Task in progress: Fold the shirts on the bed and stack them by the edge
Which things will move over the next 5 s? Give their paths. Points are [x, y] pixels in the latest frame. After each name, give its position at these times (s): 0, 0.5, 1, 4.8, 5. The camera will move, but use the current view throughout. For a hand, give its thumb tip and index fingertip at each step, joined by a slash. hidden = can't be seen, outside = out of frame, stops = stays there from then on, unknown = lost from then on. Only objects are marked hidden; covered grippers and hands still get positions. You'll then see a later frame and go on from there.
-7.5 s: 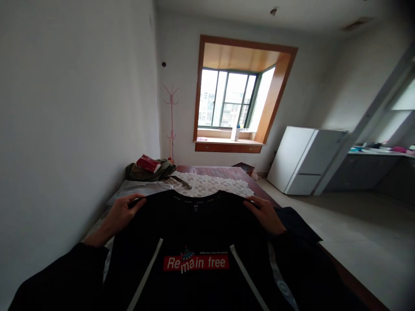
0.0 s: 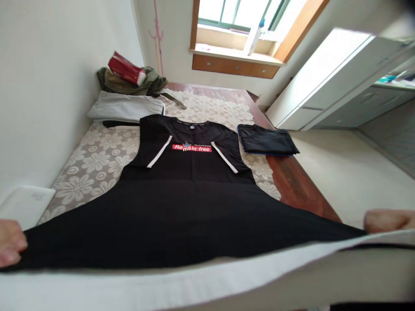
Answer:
black T-shirt with white trim and red print: hidden [189, 176] [194, 146] [184, 156] [187, 159]

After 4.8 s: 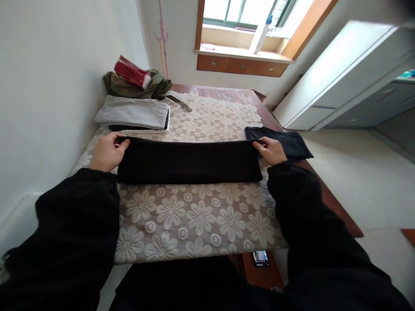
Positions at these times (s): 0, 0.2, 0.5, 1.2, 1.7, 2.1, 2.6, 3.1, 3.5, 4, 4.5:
left hand: [128, 142]/[124, 140] [136, 145]/[135, 144] [141, 147]/[140, 139] [154, 148]/[151, 147] [152, 147]/[149, 146] [151, 146]/[149, 146] [162, 151]/[163, 144] [192, 164]/[191, 149] [194, 166]/[193, 150] [168, 160]/[165, 145] [162, 159]/[158, 146]
right hand: [251, 143]/[255, 147] [244, 147]/[245, 147] [243, 147]/[244, 141] [228, 149]/[230, 149] [233, 151]/[234, 150] [235, 148]/[235, 150] [230, 149]/[227, 143] unknown

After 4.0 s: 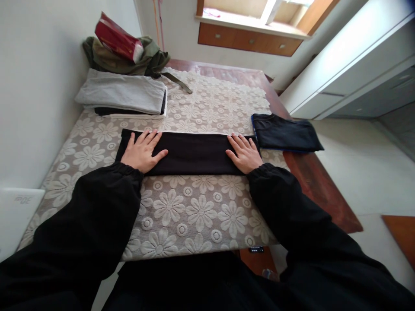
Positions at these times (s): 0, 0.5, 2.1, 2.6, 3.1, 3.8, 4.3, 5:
black T-shirt with white trim and red print: [191, 154] [191, 154] [191, 154] [186, 158] [177, 151] [195, 140] [219, 152] [217, 155]
left hand: [166, 150]/[162, 133] [158, 148]/[153, 133] unknown
right hand: [227, 151]/[227, 136] [236, 151]/[236, 137] [233, 152]/[235, 138] [233, 151]/[235, 138] [218, 148]/[213, 140] [216, 123]/[194, 136] [242, 138]/[231, 142] [239, 157]/[234, 142]

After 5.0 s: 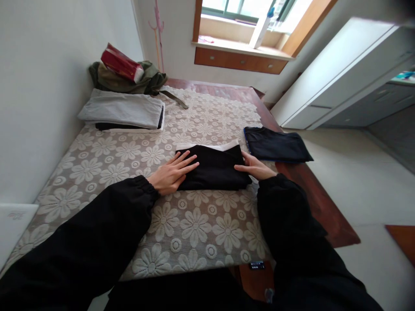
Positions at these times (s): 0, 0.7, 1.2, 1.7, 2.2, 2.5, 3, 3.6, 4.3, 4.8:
black T-shirt with white trim and red print: [212, 168] [211, 167] [210, 167] [210, 167] [210, 168] [211, 168] [210, 167] [239, 145] [278, 140] [280, 140]
left hand: [187, 177]/[201, 165] [197, 188]/[204, 176] [198, 193]/[206, 175] [197, 187]/[206, 174] [199, 192]/[206, 174] unknown
right hand: [233, 169]/[228, 155] [232, 166]/[239, 159] [230, 167]/[236, 164] [232, 169]/[239, 147] [236, 163]/[233, 155] [232, 169]/[230, 154] [233, 170]/[235, 147] [264, 152]/[252, 130] [305, 143]/[295, 125] [304, 149]/[300, 133]

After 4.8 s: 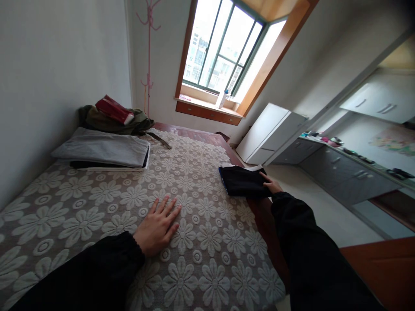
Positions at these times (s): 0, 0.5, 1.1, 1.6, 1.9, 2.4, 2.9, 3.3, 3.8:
right hand: [262, 186]/[257, 172] [258, 180]/[255, 171] [236, 168]/[239, 162] [222, 173]/[226, 165] [217, 178]/[220, 166] [218, 178]/[220, 166] [217, 178]/[220, 165] [217, 176]/[221, 164] [185, 187]/[184, 177]

